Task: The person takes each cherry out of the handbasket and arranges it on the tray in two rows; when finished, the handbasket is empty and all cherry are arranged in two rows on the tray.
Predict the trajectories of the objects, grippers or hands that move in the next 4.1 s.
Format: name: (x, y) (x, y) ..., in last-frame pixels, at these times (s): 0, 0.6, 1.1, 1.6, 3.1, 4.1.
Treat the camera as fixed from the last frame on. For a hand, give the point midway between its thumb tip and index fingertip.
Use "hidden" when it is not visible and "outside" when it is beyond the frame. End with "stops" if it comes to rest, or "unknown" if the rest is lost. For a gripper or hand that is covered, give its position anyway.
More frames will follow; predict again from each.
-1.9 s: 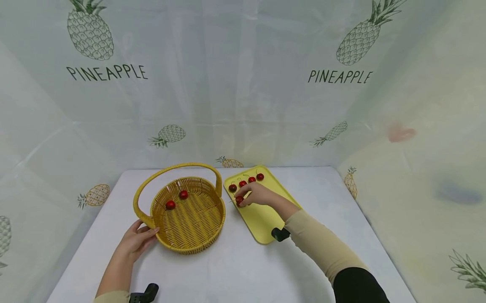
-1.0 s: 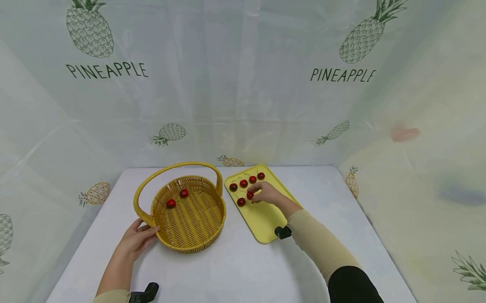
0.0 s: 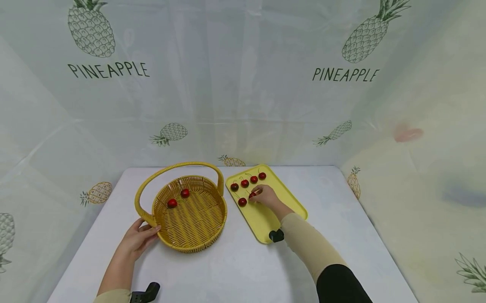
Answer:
right hand: (252, 198) (252, 198) (252, 198) (253, 196) (207, 214) (187, 204)

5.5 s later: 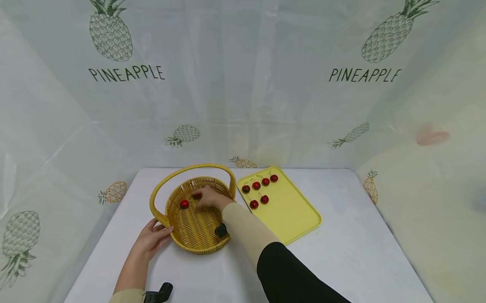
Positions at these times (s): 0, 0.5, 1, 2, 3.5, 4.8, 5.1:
red cherry: (197, 195) (198, 197) (198, 201) (202, 210) (235, 216) (268, 202) (273, 198)
right hand: (191, 204) (193, 205) (195, 207) (200, 215) (233, 221) (268, 206) (272, 202)

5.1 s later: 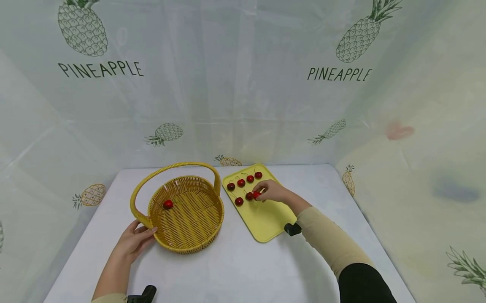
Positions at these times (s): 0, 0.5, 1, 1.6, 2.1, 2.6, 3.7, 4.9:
right hand: (256, 198) (260, 194) (258, 193) (260, 193) (259, 193) (259, 193) (260, 189) (217, 206)

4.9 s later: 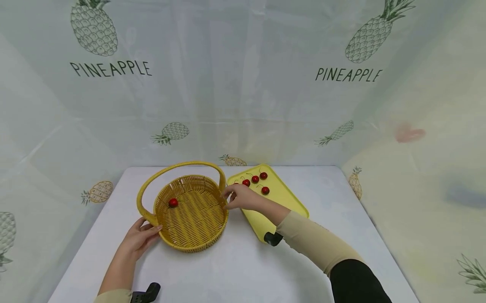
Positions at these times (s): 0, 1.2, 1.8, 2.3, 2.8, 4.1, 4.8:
red cherry: (173, 203) (173, 203) (173, 203) (173, 203) (173, 206) (189, 212) (203, 214)
right hand: (222, 206) (177, 208) (171, 207) (168, 210) (169, 213) (186, 218) (201, 218)

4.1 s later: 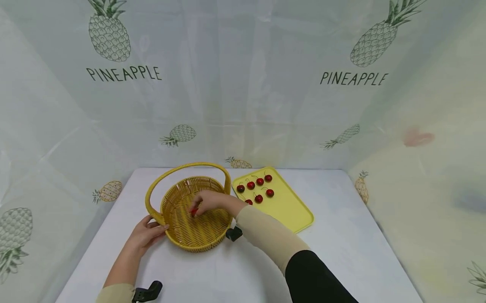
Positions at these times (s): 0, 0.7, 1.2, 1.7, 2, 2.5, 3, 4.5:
red cherry: (194, 212) (208, 215) (223, 215) (241, 210) (252, 207) (265, 202) (274, 193) (278, 189)
right hand: (192, 218) (206, 219) (222, 219) (240, 216) (252, 213) (265, 207) (274, 197) (280, 192)

